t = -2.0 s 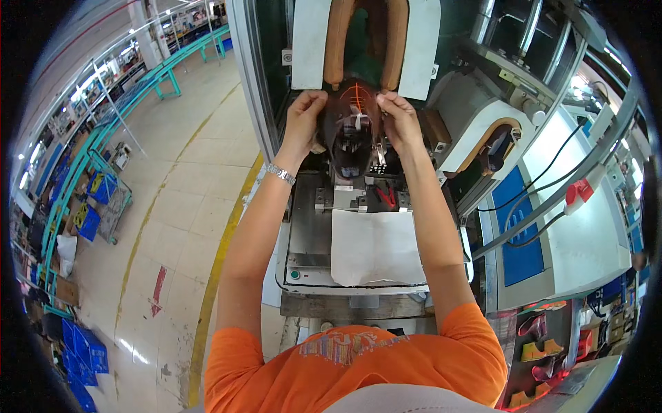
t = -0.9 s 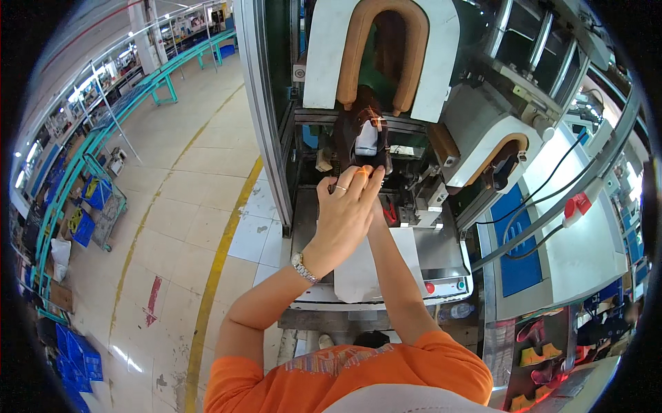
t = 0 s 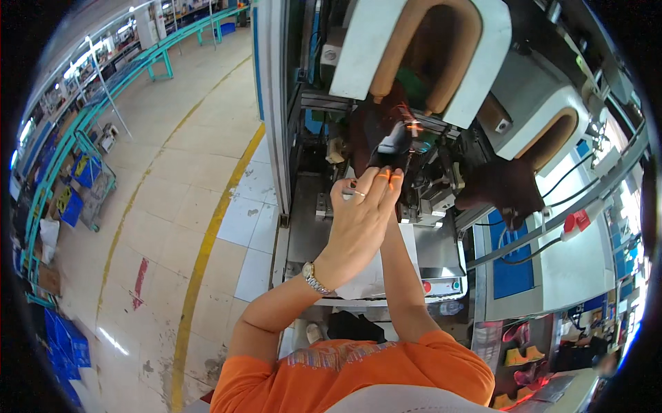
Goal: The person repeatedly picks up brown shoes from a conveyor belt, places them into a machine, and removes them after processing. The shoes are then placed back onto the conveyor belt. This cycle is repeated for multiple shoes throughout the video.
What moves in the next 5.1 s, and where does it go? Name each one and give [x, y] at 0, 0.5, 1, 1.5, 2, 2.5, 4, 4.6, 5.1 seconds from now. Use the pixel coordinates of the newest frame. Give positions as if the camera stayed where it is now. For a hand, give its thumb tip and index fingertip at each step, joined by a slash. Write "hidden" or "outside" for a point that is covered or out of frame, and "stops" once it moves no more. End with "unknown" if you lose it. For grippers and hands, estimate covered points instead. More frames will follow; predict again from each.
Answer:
brown ankle boot with zipper: [504, 188] [504, 188] [504, 188] [504, 188] [504, 188] [536, 270] [538, 338] [527, 365] [527, 365]
left hand: [382, 213]/[397, 174] [370, 210]/[389, 180] [375, 208]/[392, 178] [287, 246]/[271, 225] [281, 279]/[264, 261] [399, 296]/[404, 277] [461, 329]/[457, 320] [462, 341]/[458, 345] [497, 347]/[489, 354]
right hand: [387, 172]/[374, 169] [369, 172]/[361, 170] [365, 171]/[358, 171] [393, 209]/[389, 203] [536, 246]/[549, 233] [562, 270]/[566, 265] [546, 338]/[544, 344] [423, 372]/[423, 370] [380, 402]/[378, 403]

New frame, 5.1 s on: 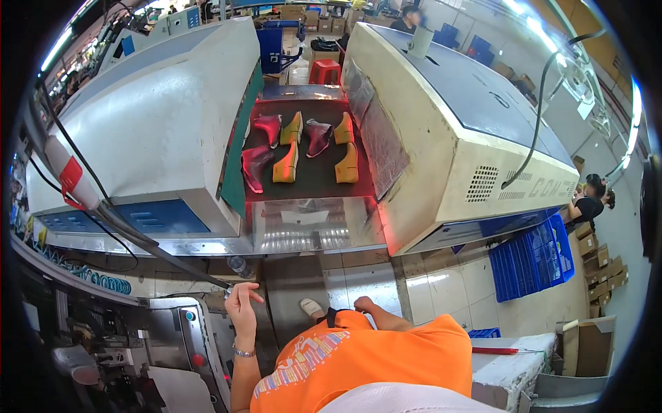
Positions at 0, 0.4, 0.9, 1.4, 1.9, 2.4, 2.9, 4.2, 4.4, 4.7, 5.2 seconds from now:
left hand: [242, 285]/[256, 287] [234, 329]/[223, 319] [218, 337]/[226, 336] [247, 332]/[241, 324] [300, 341]/[303, 334] [244, 344]/[252, 345] [222, 389]/[225, 388] outside stops
right hand: [357, 312]/[359, 312] [350, 317]/[352, 315] [339, 316]/[341, 317] [342, 319]/[344, 318] [355, 326]/[357, 328] [350, 314]/[352, 312] [231, 287]/[240, 291] [190, 286]/[198, 285] stops

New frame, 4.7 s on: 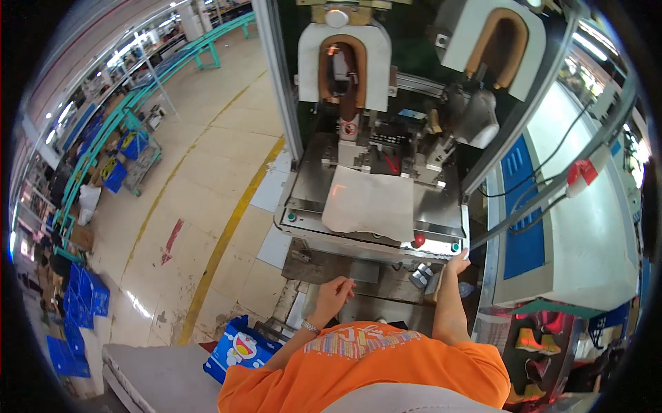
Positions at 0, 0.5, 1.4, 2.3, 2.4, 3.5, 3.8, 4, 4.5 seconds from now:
brown leather ankle boot: [342, 77] [342, 77] [342, 77] [435, 212] [449, 278] [473, 319] [476, 328] [486, 334] [521, 355]
brown ankle boot with zipper: [537, 369] [537, 369] [537, 369] [537, 369] [537, 369] [537, 369] [526, 347] [548, 351] outside
left hand: [351, 282]/[353, 288] [354, 287]/[354, 288] [339, 269]/[336, 254] [402, 220]/[415, 205] [445, 267]/[454, 263] [484, 317]/[487, 314] [491, 327]/[497, 318] [501, 336]/[508, 327] [524, 347]/[524, 334]
right hand: [467, 247]/[465, 256] [465, 246]/[464, 255] [388, 128]/[390, 117] [488, 176]/[491, 165] [502, 278]/[521, 271] [522, 349]/[524, 343] [539, 355]/[537, 349] [551, 366]/[552, 361] outside

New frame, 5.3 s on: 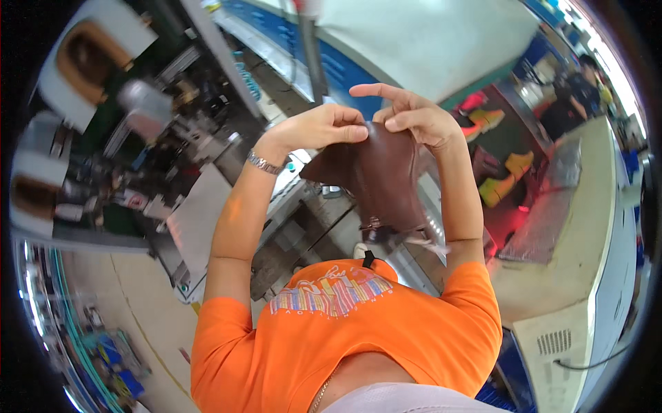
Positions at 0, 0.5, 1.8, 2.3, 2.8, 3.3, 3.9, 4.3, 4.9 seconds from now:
brown ankle boot with zipper: [381, 181] [180, 197] [149, 123] [121, 140] [123, 134] [120, 126] [113, 133] [113, 133] [98, 142]
left hand: [361, 132]/[364, 133] [167, 164]/[178, 160] [146, 150]/[120, 144] [195, 149]/[173, 123] [195, 160]/[177, 131] [196, 166]/[181, 135] [200, 161]/[175, 135] [197, 158]/[179, 133] [154, 127]/[170, 121]
right hand: [391, 122]/[359, 95] [237, 138]/[228, 138] [195, 108]/[189, 124] [207, 136]/[196, 143] [210, 133]/[201, 139] [206, 122]/[199, 129] [207, 127]/[202, 134] stops

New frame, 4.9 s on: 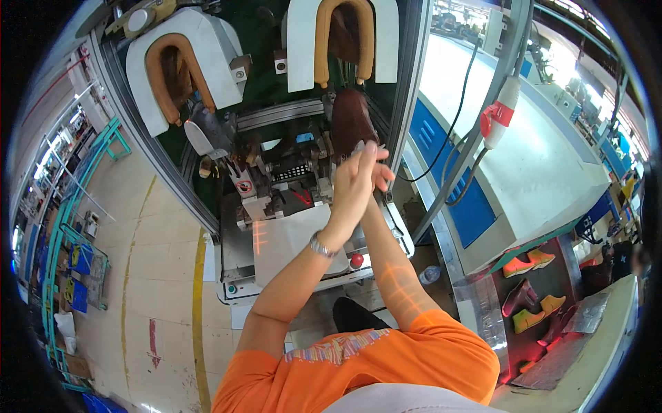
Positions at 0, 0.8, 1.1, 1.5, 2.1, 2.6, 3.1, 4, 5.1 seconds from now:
brown ankle boot with white strap: hidden hidden [514, 319] [514, 319] [514, 319] [514, 319] [514, 319] [514, 319] [511, 294]
left hand: [377, 153]/[384, 158] [375, 143]/[384, 156] [374, 155]/[382, 168] [342, 235]/[347, 241] [342, 264]/[348, 272] [328, 283]/[332, 291] [325, 302]/[328, 310] [334, 314]/[333, 316] outside
right hand: [354, 171]/[347, 176] [357, 175]/[353, 183] [357, 172]/[353, 181] [399, 223]/[411, 211] [401, 247]/[418, 236] [393, 159]/[387, 162] [386, 213]/[382, 215] [403, 265]/[402, 260] [514, 294]/[518, 290]

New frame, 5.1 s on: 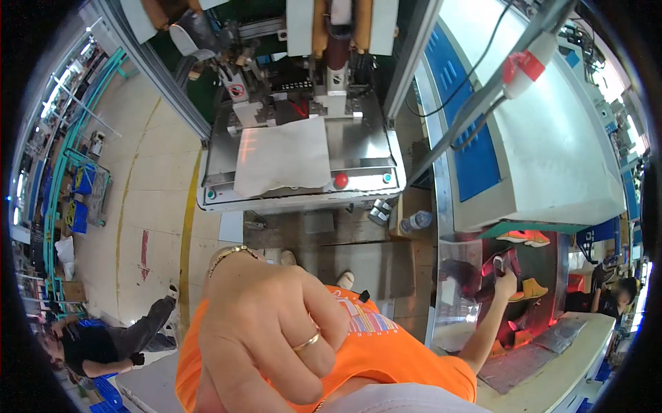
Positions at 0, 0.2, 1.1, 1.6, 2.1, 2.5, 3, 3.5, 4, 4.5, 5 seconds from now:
brown ankle boot with white strap: [496, 273] [473, 273] [183, 157] [153, 147] [167, 142] [170, 145] [190, 52] [213, 39] [178, 38] [198, 41] [198, 42]
left hand: outside [135, 401]/outside [49, 257]/[53, 247] [186, 145]/[201, 137] [148, 134]/[168, 124] [166, 128]/[179, 125] [181, 38]/[187, 35] [196, 23]/[200, 16] [189, 75]/[184, 59] [204, 90]/[200, 68] [203, 96]/[201, 74]
right hand: [500, 275]/[504, 273] [501, 268]/[503, 266] [261, 117]/[259, 118] [217, 146]/[211, 146] [206, 113]/[200, 106] [198, 95]/[196, 100] [221, 18]/[221, 16] [239, 5]/outside [261, 71]/[255, 71] [258, 74]/[246, 77] [263, 75]/[253, 80]

